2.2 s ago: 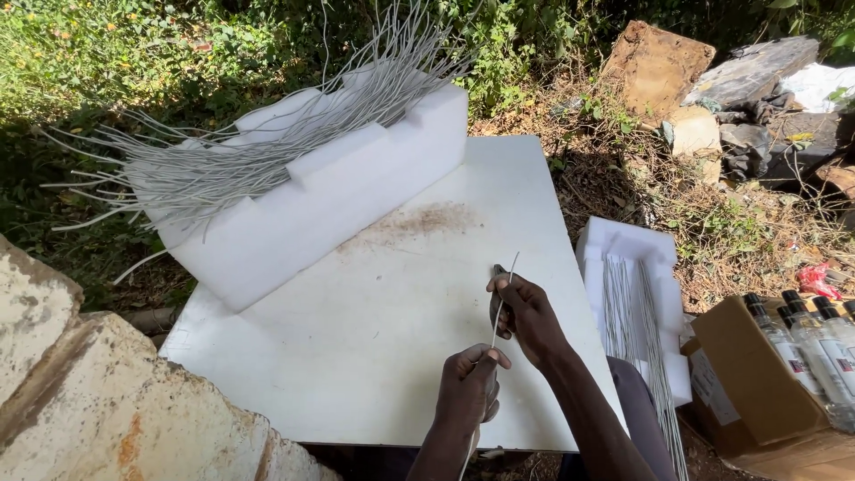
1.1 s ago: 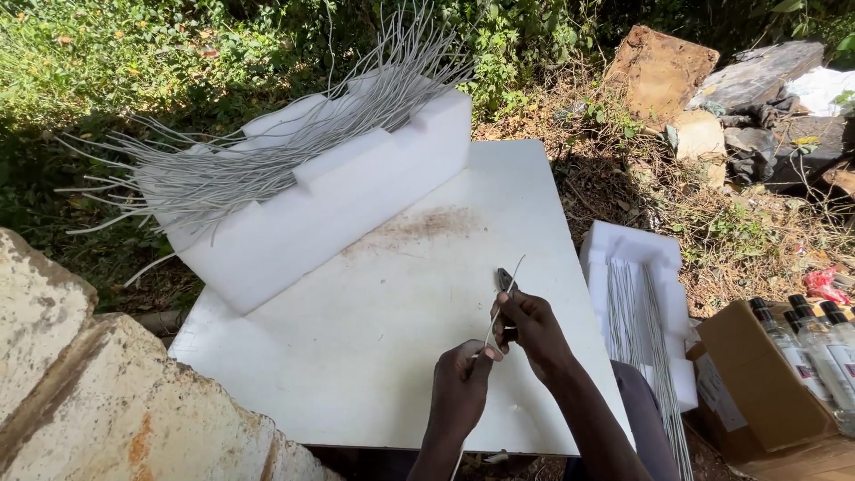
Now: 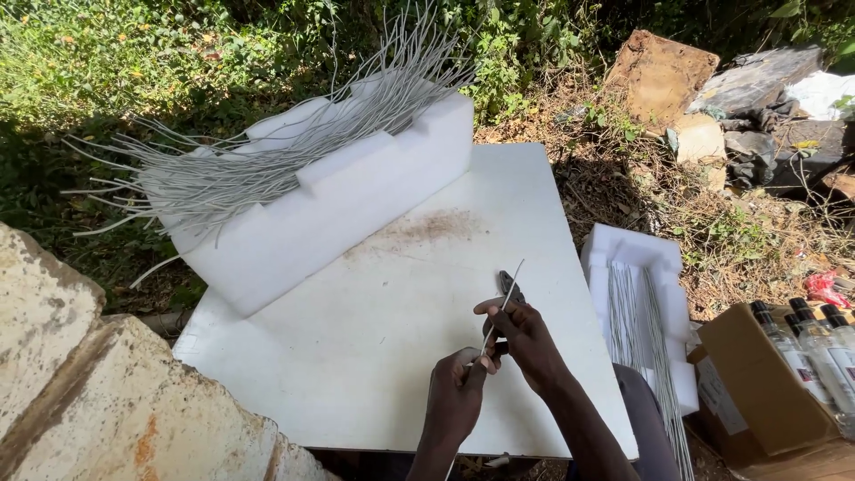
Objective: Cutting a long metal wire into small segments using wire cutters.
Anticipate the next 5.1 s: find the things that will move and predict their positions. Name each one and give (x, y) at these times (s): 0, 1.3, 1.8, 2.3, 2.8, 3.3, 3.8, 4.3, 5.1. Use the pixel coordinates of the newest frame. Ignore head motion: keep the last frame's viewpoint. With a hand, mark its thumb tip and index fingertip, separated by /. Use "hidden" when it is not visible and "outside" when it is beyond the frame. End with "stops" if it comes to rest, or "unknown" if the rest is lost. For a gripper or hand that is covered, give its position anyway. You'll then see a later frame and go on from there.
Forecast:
long gray metal wire: (485, 342) (442, 418) (443, 420) (442, 414) (453, 416) (454, 414) (456, 411) (453, 396) (448, 395)
red-handled wire cutters: (512, 299) (531, 360) (499, 340) (502, 327) (509, 350) (492, 337) (492, 348) (504, 345) (476, 377)
left hand: (485, 358)/(493, 374) outside outside outside outside outside outside (432, 470)/outside (431, 458)/outside
right hand: (491, 305)/(478, 316) (549, 368)/(529, 366) (522, 365)/(503, 324) (519, 360)/(509, 322) (524, 380)/(518, 341) (518, 376)/(503, 331) (516, 375)/(499, 332) (519, 379)/(512, 336) (501, 416)/(485, 364)

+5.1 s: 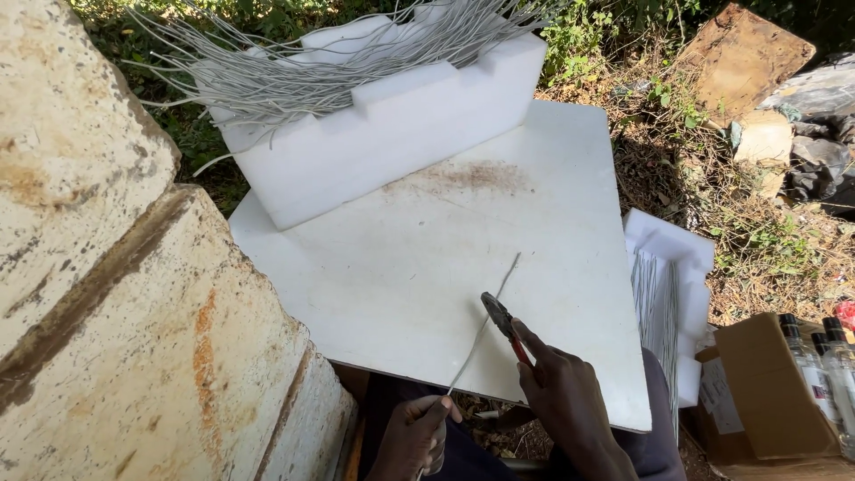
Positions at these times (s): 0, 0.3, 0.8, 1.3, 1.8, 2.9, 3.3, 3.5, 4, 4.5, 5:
long gray metal wire: (477, 339) (481, 338) (478, 337) (480, 337) (482, 342) (486, 332) (483, 336) (479, 329) (474, 332) (480, 331) (486, 323)
red-handled wire cutters: (509, 327) (513, 329) (515, 336) (530, 304) (543, 286) (530, 312) (529, 312) (526, 319) (509, 329) (509, 327) (518, 322)
left hand: (451, 393)/(458, 420) (452, 389)/(460, 415) (458, 390)/(470, 417) (459, 394)/(465, 424) (460, 396)/(454, 424) (458, 391)/(454, 403) (449, 406)/(448, 427) (445, 402)/(453, 431) (440, 402)/(450, 418) (449, 393)/(457, 413) (454, 384)/(465, 409)
right hand: (528, 369)/(520, 317) (527, 369)/(520, 316) (532, 377)/(523, 323) (548, 339)/(538, 295) (555, 316)/(549, 274) (549, 347)/(536, 300) (544, 348)/(534, 298) (541, 357)/(536, 307) (526, 371)/(520, 321) (527, 362)/(518, 311) (534, 361)/(527, 312)

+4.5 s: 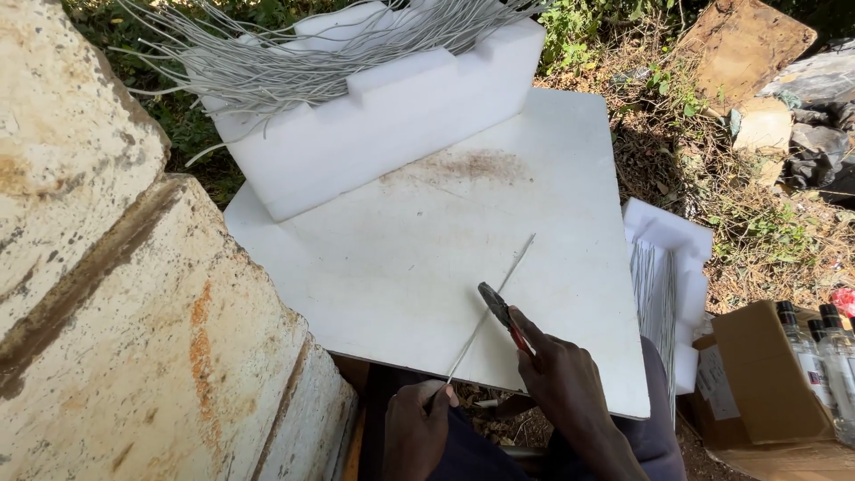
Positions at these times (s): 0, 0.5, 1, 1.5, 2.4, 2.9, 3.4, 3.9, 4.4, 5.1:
long gray metal wire: (478, 323) (484, 315) (485, 312) (482, 316) (479, 317) (475, 319) (478, 316) (481, 305) (472, 310) (469, 306)
red-handled wire cutters: (508, 318) (516, 313) (518, 305) (514, 308) (514, 309) (506, 316) (497, 344) (496, 346) (509, 343) (475, 363)
right hand: (526, 353)/(517, 302) (533, 352)/(526, 304) (531, 347)/(529, 298) (535, 343)/(525, 298) (528, 341)/(523, 294) (522, 356)/(515, 307) (517, 377)/(503, 327) (513, 384)/(501, 332) (518, 383)/(521, 328) (500, 403)/(484, 350)

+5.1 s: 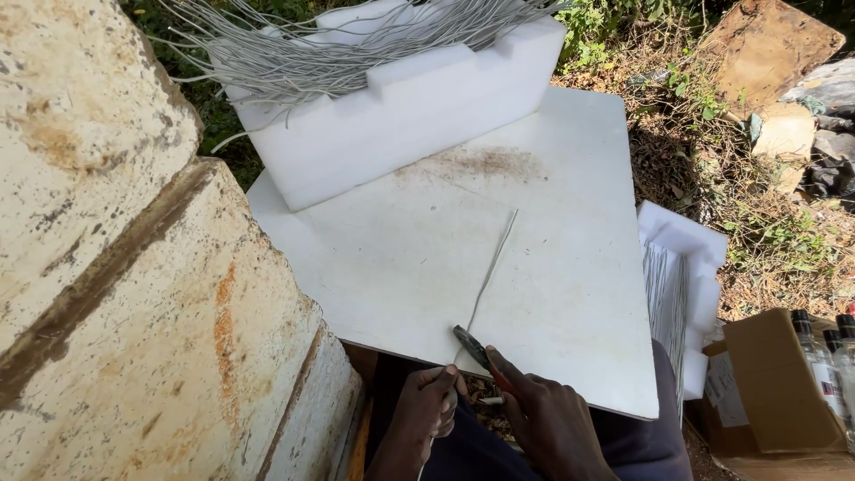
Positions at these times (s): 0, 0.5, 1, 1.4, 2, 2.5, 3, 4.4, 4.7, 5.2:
red-handled wire cutters: (484, 358) (484, 371) (516, 318) (508, 300) (529, 324) (534, 275) (561, 252) (536, 258) (544, 259) (528, 288)
left hand: (454, 363)/(464, 394) (453, 364)/(466, 394) (442, 372)/(453, 402) (444, 371)/(453, 403) (449, 371)/(455, 406) (446, 373)/(449, 407) (445, 379)/(438, 397) (455, 394)/(449, 411) (444, 399)/(448, 422) (450, 387)/(455, 419)
right hand: (507, 399)/(493, 345) (508, 406)/(492, 352) (529, 361)/(528, 309) (526, 338)/(514, 287) (535, 359)/(541, 311) (549, 304)/(542, 263) (569, 284)/(573, 245) (548, 283)/(545, 245) (548, 288)/(553, 249) (537, 325)/(539, 283)

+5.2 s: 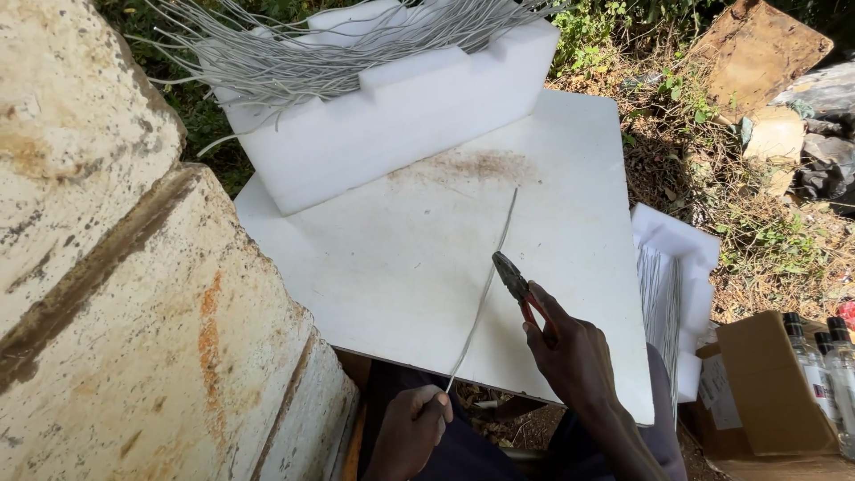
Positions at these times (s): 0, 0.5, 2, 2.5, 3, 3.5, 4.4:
red-handled wire cutters: (521, 290) (510, 302) (504, 318) (499, 335) (501, 328) (501, 329) (504, 339)
left hand: (444, 390)/(449, 422) (444, 387)/(447, 417) (450, 375)/(457, 396) (453, 372)/(462, 393) (445, 398)/(464, 428) (449, 387)/(460, 419) (453, 379)/(463, 411)
right hand: (531, 327)/(532, 285) (526, 333)/(519, 291) (515, 358)/(510, 307) (515, 369)/(504, 316) (512, 360)/(506, 308) (518, 358)/(511, 308) (514, 370)/(507, 317)

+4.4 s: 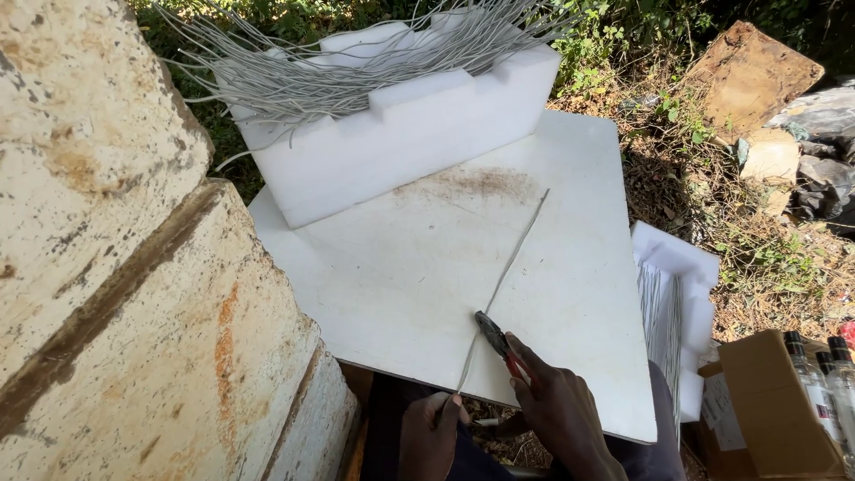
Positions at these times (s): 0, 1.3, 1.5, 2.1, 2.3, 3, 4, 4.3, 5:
long gray metal wire: (493, 298) (507, 303) (512, 297) (510, 296) (508, 290) (503, 296) (498, 293) (506, 297) (502, 291)
red-handled wire cutters: (506, 350) (523, 346) (519, 362) (520, 360) (519, 354) (527, 313) (537, 300) (546, 300) (538, 328)
left hand: (456, 390)/(465, 422) (462, 403)/(466, 416) (465, 401)/(466, 414) (475, 404)/(490, 411) (472, 403)/(490, 417) (457, 396)/(478, 410) (459, 392)/(479, 419) (465, 399)/(484, 418) (470, 409)/(480, 423)
right hand: (517, 381)/(510, 328) (540, 382)/(530, 334) (534, 392)/(524, 341) (536, 397)/(526, 341) (537, 389)/(530, 339) (540, 342)/(536, 299) (542, 325)/(545, 288) (547, 326)/(545, 301) (545, 364)/(546, 325)

